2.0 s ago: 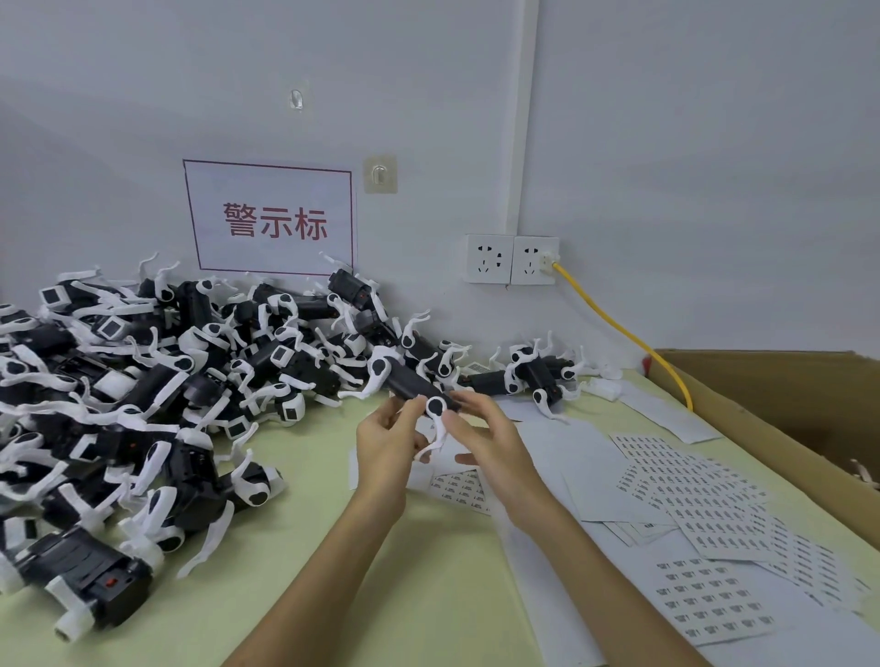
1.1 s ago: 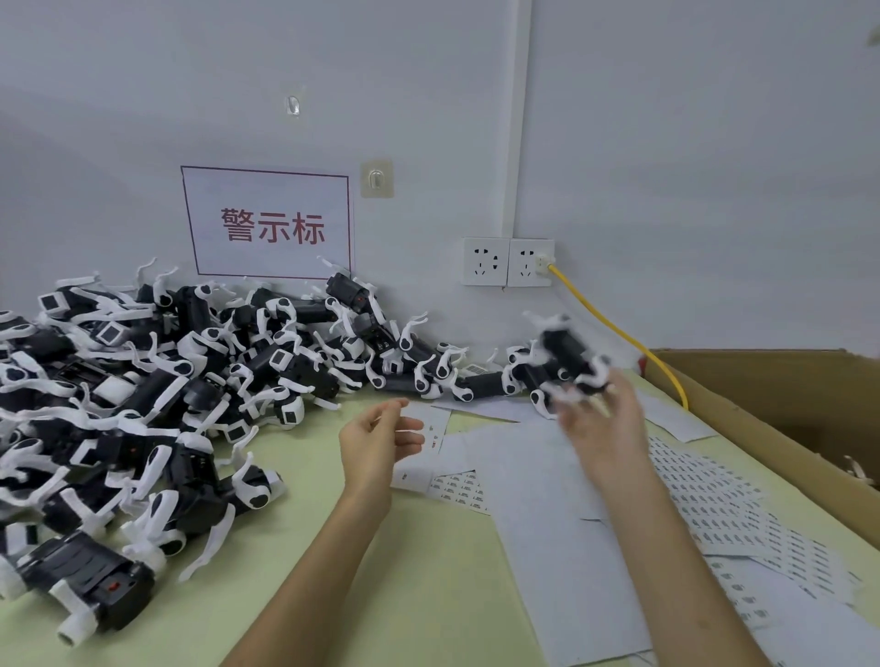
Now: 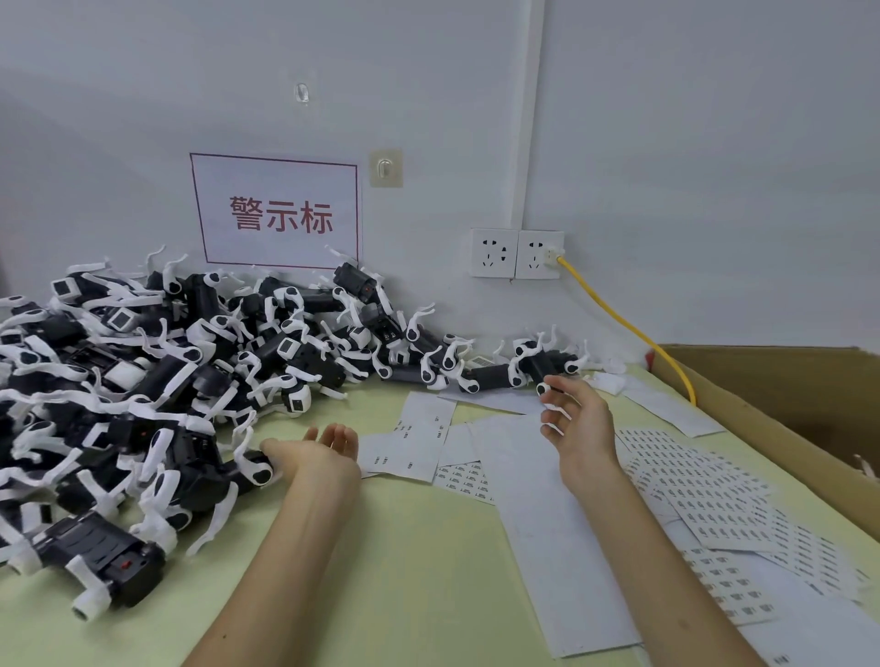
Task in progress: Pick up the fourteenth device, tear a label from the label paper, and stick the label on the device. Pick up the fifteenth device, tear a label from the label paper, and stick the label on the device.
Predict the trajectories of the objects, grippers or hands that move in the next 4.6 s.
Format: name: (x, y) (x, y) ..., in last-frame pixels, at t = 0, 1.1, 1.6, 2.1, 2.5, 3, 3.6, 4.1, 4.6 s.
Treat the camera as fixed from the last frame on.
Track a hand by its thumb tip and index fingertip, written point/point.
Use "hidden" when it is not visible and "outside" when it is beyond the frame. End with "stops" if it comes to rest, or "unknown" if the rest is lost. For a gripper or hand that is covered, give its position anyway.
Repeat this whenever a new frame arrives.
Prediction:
black and white robot dog toy: (197, 472) (176, 488) (358, 457) (420, 453) (461, 399) (445, 404) (470, 421) (425, 395) (373, 393)
left hand: (272, 437)/(318, 426) (289, 414)/(285, 408) (449, 417)/(449, 431) (353, 367)/(378, 377) (372, 388)/(381, 394) (433, 387)/(460, 404) (460, 409)/(473, 424) (402, 380)/(442, 386) (355, 384)/(377, 389)
right hand: (553, 382)/(543, 381) (503, 396)/(492, 402) (489, 409)/(476, 413) (418, 489)/(412, 422) (448, 417)/(463, 395) (459, 403)/(449, 398) (472, 383)/(474, 409) (457, 408)/(448, 399) (420, 480)/(416, 468)

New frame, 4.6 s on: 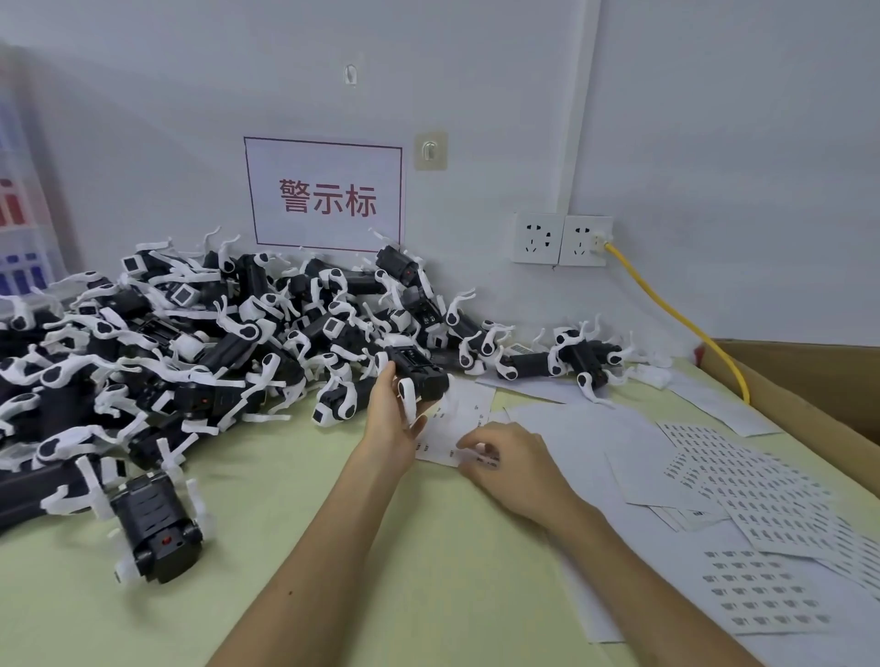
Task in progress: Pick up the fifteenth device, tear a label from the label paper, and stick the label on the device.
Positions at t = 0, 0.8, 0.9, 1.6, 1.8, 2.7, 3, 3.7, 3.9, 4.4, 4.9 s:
black and white robot dog toy: (417, 373) (442, 378) (463, 386) (480, 393) (477, 399) (470, 401) (470, 401) (458, 399) (464, 401) (458, 396) (467, 399)
white label sheet: (455, 424) (520, 373) (530, 368) (503, 368) (502, 370) (513, 378) (513, 380) (508, 399) (513, 397) (511, 402) (515, 440)
left hand: (397, 364)/(418, 371) (434, 338)/(462, 370) (457, 353)/(496, 377) (487, 373)/(508, 379) (487, 380)/(507, 386) (477, 381)/(500, 393) (475, 381)/(498, 393) (465, 367)/(488, 392) (470, 369)/(495, 396) (462, 361)/(486, 386) (471, 362)/(502, 383)
right hand: (458, 461)/(454, 449) (551, 388)/(553, 375) (560, 383)/(562, 371) (510, 395)/(515, 387) (501, 402)/(507, 404) (509, 404)/(501, 414) (512, 400)/(504, 409) (529, 393)/(526, 406) (522, 395)/(520, 404) (519, 398)/(499, 392) (514, 392)/(511, 389)

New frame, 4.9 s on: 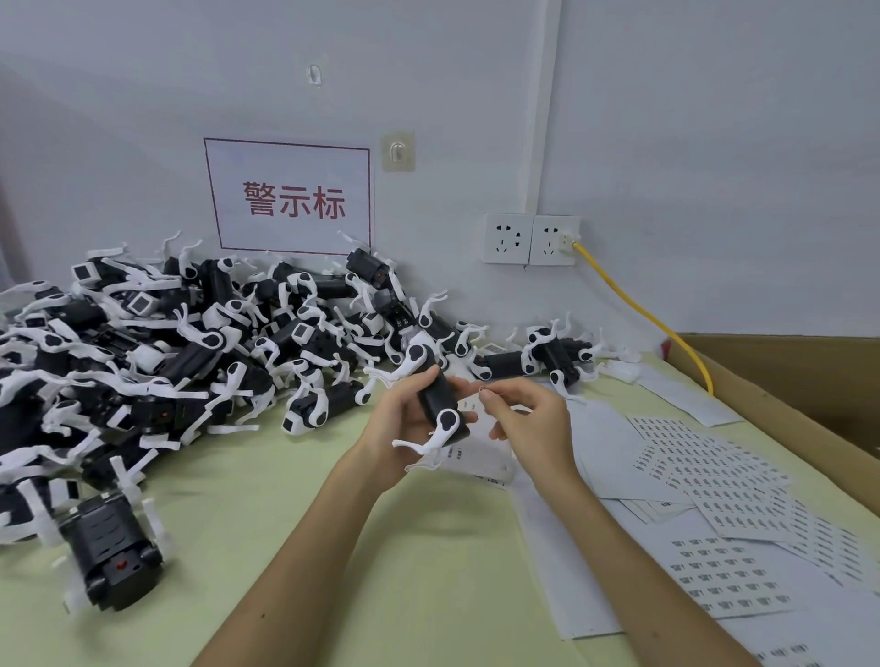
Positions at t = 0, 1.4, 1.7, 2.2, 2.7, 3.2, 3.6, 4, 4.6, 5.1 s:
black and white robot dog toy: (439, 402) (421, 369) (400, 363) (415, 355) (417, 357) (414, 358) (408, 363) (404, 364) (369, 369) (421, 356)
white label sheet: (478, 443) (463, 451) stops
left hand: (441, 364)/(473, 384) (424, 355)/(440, 350) (413, 355)/(433, 354) (419, 350)/(446, 379) (441, 359)/(456, 375) (440, 365)/(443, 378) (430, 369)/(434, 376) (421, 375)/(425, 380) (393, 362)/(397, 373) (425, 353)/(446, 371)
right hand: (485, 393)/(482, 389) (506, 374)/(496, 359) (467, 384)/(438, 355) (442, 404)/(424, 365) (448, 400)/(430, 362) (449, 400)/(426, 364) (445, 402)/(421, 373) (443, 398)/(418, 374) (477, 390)/(449, 370) (483, 384)/(467, 370)

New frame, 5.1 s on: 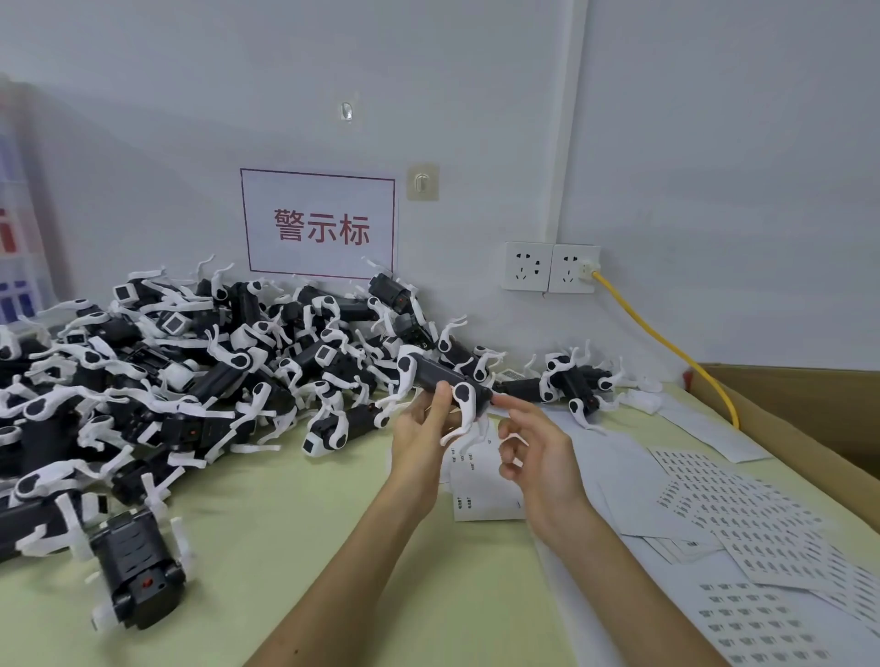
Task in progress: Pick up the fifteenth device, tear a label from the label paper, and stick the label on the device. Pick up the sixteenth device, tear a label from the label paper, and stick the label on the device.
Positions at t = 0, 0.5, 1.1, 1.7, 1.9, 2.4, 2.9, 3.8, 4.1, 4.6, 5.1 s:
black and white robot dog toy: (443, 382) (452, 387) (516, 433) (460, 390) (476, 396) (862, 430) hidden hidden hidden hidden hidden
black and white robot dog toy: (139, 568) (139, 568) (139, 568) (139, 568) (139, 568) (139, 568) (139, 568) (139, 568) (318, 465) (483, 478) (486, 474)
black and white robot dog toy: hidden hidden hidden hidden hidden hidden hidden hidden hidden (380, 449) (298, 477)
left hand: (447, 380)/(466, 397) (464, 391)/(481, 398) (513, 429)/(530, 446) (468, 394)/(470, 395) (462, 391)/(485, 404) (470, 416)/(494, 433) (237, 468)/(178, 423) (256, 371)/(203, 336) (283, 391)/(238, 390) (432, 459)/(418, 434) (294, 387)/(279, 355)
right hand: (504, 413)/(489, 398) (478, 409)/(486, 394) (522, 393)/(520, 409) (476, 417)/(482, 394) (492, 408)/(488, 412) (755, 415)/(729, 410) (615, 397)/(590, 394) (589, 403)/(577, 403) (586, 402)/(576, 401) (578, 402)/(568, 404) (559, 407)/(545, 408)

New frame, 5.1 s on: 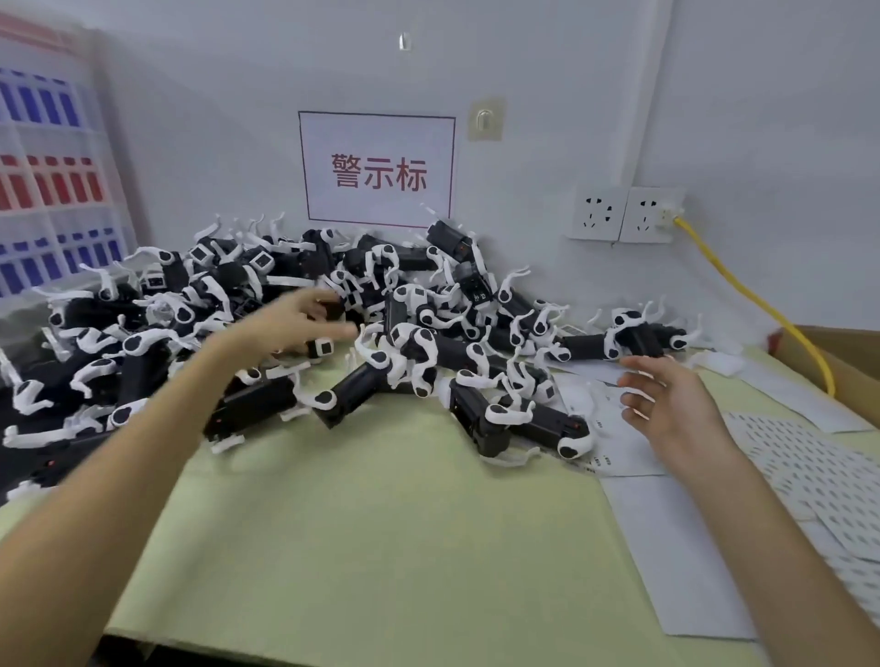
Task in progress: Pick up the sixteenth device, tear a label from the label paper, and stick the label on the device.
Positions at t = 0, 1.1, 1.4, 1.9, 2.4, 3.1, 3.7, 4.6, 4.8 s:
black and white robot dog toy: (549, 428) (549, 428) (549, 428) (539, 426) (585, 429) (548, 350) (554, 393) (530, 367) (527, 365)
left hand: (357, 329)/(341, 299) (353, 352)/(361, 356) (382, 324)/(402, 331) (479, 424)/(499, 407) (513, 402)/(499, 421) (538, 348)/(565, 350) (557, 401)/(550, 404) (536, 368)/(548, 376) (523, 349)/(551, 368)
right hand: (632, 360)/(617, 361) (618, 353)/(604, 356) (576, 376)/(571, 365) (576, 412)/(554, 397) (618, 363)/(623, 353) (587, 374)/(577, 360) (550, 361)/(565, 380) (557, 376)/(534, 339) (549, 360)/(534, 347)

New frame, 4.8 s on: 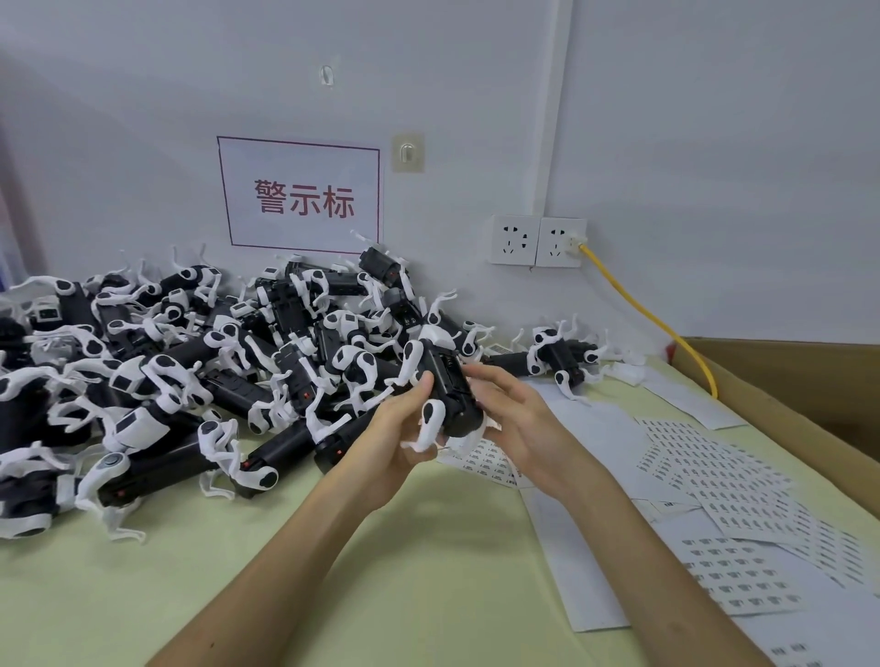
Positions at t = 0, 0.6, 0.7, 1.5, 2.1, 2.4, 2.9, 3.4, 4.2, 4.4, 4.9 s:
black and white robot dog toy: (447, 386) (420, 380) (420, 384) (449, 422) (446, 418) (448, 418) (456, 424) (462, 427) (461, 431) (464, 435) (438, 402)
white label sheet: hidden (517, 457) (516, 457) (504, 456) (507, 451) (501, 448) (505, 453) (506, 443) (505, 436) (506, 436) (500, 427)
left hand: (440, 372)/(468, 388) (412, 364)/(438, 378) (408, 364)/(427, 359) (468, 402)/(475, 416) (458, 398)/(479, 412) (458, 399)/(485, 415) (469, 413)/(487, 416) (475, 432)/(486, 421) (476, 441)/(485, 421) (478, 446)/(489, 423) (452, 400)/(459, 396)
right hand: (465, 381)/(453, 369) (508, 460)/(500, 430) (501, 463)/(499, 426) (486, 440)/(486, 429) (483, 433)/(486, 412) (476, 426)/(480, 406) (478, 416)/(481, 417) (493, 410)/(491, 416) (489, 411)/(490, 407) (501, 405)/(497, 408) (520, 388)/(517, 380)

